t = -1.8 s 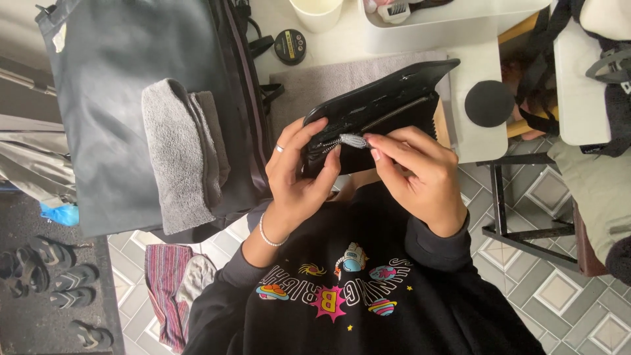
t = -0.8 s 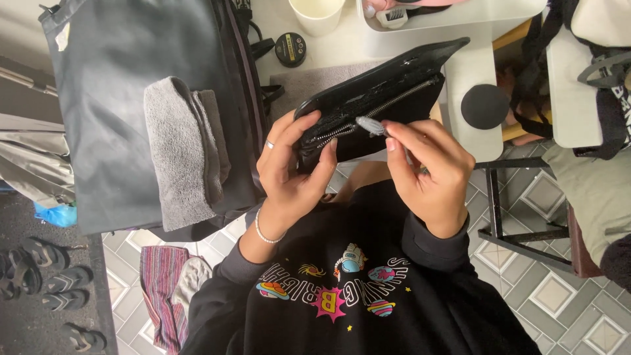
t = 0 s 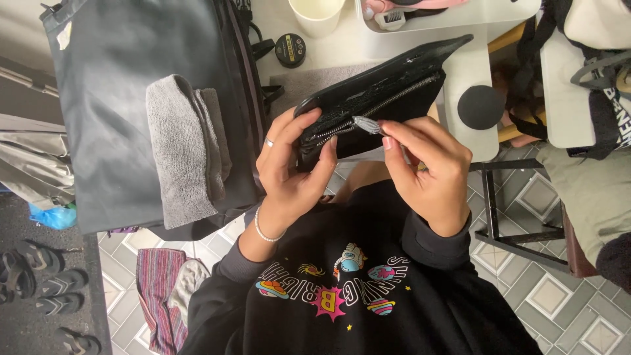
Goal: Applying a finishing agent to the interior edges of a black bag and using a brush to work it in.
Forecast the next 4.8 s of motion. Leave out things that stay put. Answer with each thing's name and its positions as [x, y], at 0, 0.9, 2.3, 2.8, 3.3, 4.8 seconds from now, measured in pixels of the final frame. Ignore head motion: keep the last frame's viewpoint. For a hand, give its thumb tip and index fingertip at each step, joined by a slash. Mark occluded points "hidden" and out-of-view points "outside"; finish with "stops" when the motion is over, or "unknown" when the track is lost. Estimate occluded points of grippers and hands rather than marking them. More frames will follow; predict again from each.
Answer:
clear-handled toothbrush: [384, 131] [379, 139] [378, 139] [373, 142] [370, 146] [382, 138]
left hand: [336, 137]/[315, 112] [338, 139]/[319, 115] [343, 141]/[328, 116] [340, 139]/[323, 117] [337, 138]/[320, 116] [334, 133]/[317, 110]
right hand: [391, 131]/[378, 122] [386, 138]/[373, 127] [385, 138]/[372, 127] [382, 141]/[370, 133] [378, 143]/[365, 134] [390, 138]/[378, 130]

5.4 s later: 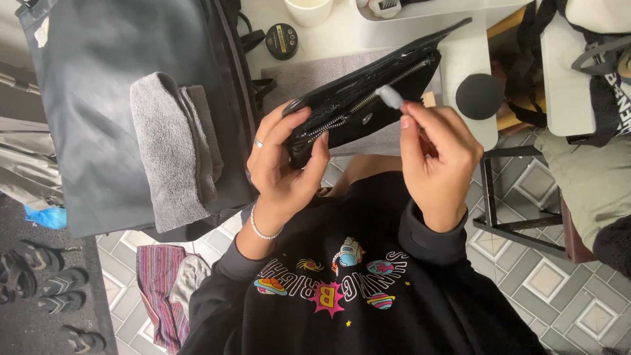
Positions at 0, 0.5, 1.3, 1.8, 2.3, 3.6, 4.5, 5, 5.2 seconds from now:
black zippered flap bag: [367, 99] [363, 100] [359, 106] [371, 108] [340, 104] [346, 129] [347, 115] stops
clear-handled toothbrush: [405, 107] [448, 90] [451, 80] [488, 84] [342, 169] [489, 100] [415, 98] [400, 98] [405, 88]
left hand: [327, 131]/[304, 111] [322, 134]/[298, 112] [309, 138]/[279, 98] [313, 124]/[279, 83] [317, 176]/[324, 111] [274, 142]/[294, 130] [307, 93]/[290, 79] [323, 115]/[278, 81] [318, 114]/[289, 79]
right hand: [412, 111]/[401, 101] [451, 94]/[445, 83] [438, 95]/[442, 76] [455, 93]/[463, 75] [342, 163]/[336, 155] [459, 116]/[476, 89] [401, 117]/[409, 95] [395, 110]/[406, 85] [395, 97]/[412, 74]

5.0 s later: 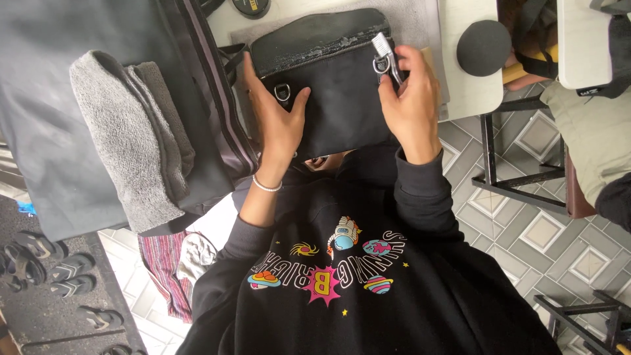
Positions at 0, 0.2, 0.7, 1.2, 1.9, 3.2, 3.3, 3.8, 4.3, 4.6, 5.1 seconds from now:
black zippered flap bag: [328, 87] [332, 87] [341, 66] [322, 73] [319, 71] [323, 64] [322, 63] [307, 36] [309, 42] stops
clear-handled toothbrush: [392, 65] [398, 54] [448, 35] [422, 83] [372, 118] [378, 57] [424, 55] [380, 91] [370, 109] [369, 117] [378, 97]
left hand: [307, 92]/[250, 57] [301, 92]/[262, 55] [295, 112]/[228, 87] [292, 116]/[302, 125] [329, 126]/[325, 109] [344, 120]/[324, 87] [339, 114]/[322, 81] [304, 40]/[286, 36] [297, 53]/[282, 53] [295, 53]/[281, 54] [294, 59]/[279, 55]
right hand: [387, 80]/[399, 49] [387, 65]/[406, 35] [431, 52]/[446, 7] [396, 99]/[400, 93] [358, 116]/[360, 110] [372, 61]/[368, 56] [403, 66]/[390, 58] [375, 102]/[364, 91] [374, 125]/[365, 109] [370, 133]/[362, 117] [380, 116]/[372, 95]

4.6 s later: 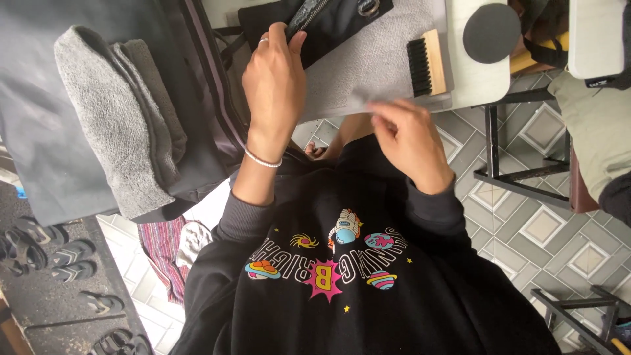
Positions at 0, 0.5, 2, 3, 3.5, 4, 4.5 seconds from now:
black zippered flap bag: [314, 22] [315, 20] [305, 8] [294, 20] [295, 27] [295, 26] [296, 19]
clear-handled toothbrush: [375, 106] [385, 84] [313, 101] [320, 83] [312, 99] [320, 80] [327, 61]
left hand: [298, 35]/[283, 36] [296, 42]/[281, 37] [281, 32]/[263, 28] [279, 34]/[263, 6] [277, 28]/[266, 18] [275, 27]/[263, 20] [275, 24]/[260, 7]
right hand: [376, 122]/[368, 105] [387, 104]/[379, 81] [323, 106]/[311, 100] [332, 88]/[321, 82] [325, 101]/[312, 97] [309, 100]/[298, 105] [338, 67]/[327, 58]

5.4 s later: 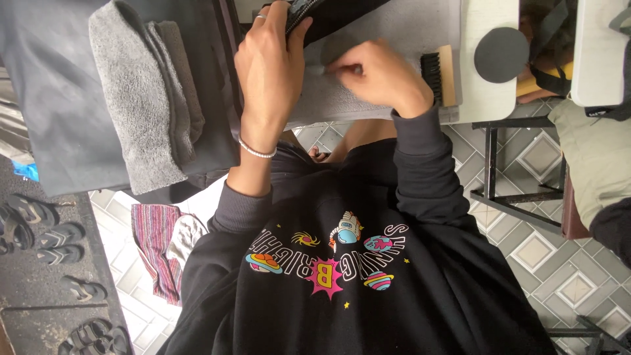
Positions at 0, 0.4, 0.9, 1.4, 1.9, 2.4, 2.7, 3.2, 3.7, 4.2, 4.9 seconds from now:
black zippered flap bag: [323, 15] [319, 19] [317, 21] [312, 22] [308, 18] [308, 18] [306, 22] [310, 21] [310, 28] [319, 28] [340, 21]
clear-handled toothbrush: [330, 69] [338, 40] [327, 112] [335, 48] [335, 68] [336, 86] [337, 87] [341, 104] [345, 120] [348, 136] [452, 68]
left hand: [302, 23]/[287, 8] [301, 24]/[288, 2] [299, 23]/[288, 5] [296, 20]/[285, 9] [290, 13]/[277, 1] [290, 14]/[281, 1] [289, 17]/[281, 8] [292, 16]/[282, 6] [295, 22]/[286, 16] [302, 31]/[290, 1] [298, 51]/[277, 10]
right hand: [346, 76]/[331, 70] [354, 50]/[338, 39] [339, 113]/[329, 109] [353, 57]/[340, 49] [350, 55]/[334, 43] [349, 92]/[340, 84] [350, 93]/[340, 86] [320, 111]/[304, 107] [323, 97]/[306, 92] [361, 140]/[348, 130] [421, 99]/[457, 69]

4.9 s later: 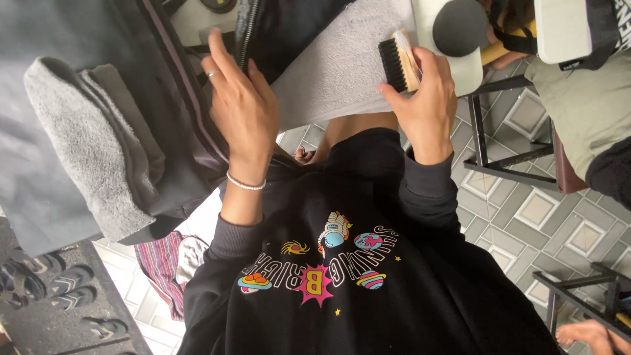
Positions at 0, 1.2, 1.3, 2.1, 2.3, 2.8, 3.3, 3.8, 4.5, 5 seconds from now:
clear-handled toothbrush: [408, 51] [469, 6] [465, 8] [385, 41] [382, 37] [412, 22] [396, 19] [405, 7] [422, 55] [397, 80]
wooden brush with black bristles: [399, 64] [456, 6] [454, 8] outside stops
left hand: [247, 67]/[213, 33] [350, 111]/[349, 95] [353, 94]/[345, 94] [361, 87]/[347, 44] [362, 88]/[348, 44] [361, 90]/[348, 46] [361, 91]/[348, 47] [363, 92]/[351, 46] [362, 90]/[350, 43] [369, 98]/[350, 44]
right hand: [384, 88]/[412, 51] [443, 17]/outside [437, 9]/outside [391, 55]/[384, 41] [390, 51]/[383, 39] [417, 33]/[410, 24] [402, 27]/[395, 19] [414, 21]/[407, 18] [425, 68]/[422, 54] [398, 93]/[394, 79]

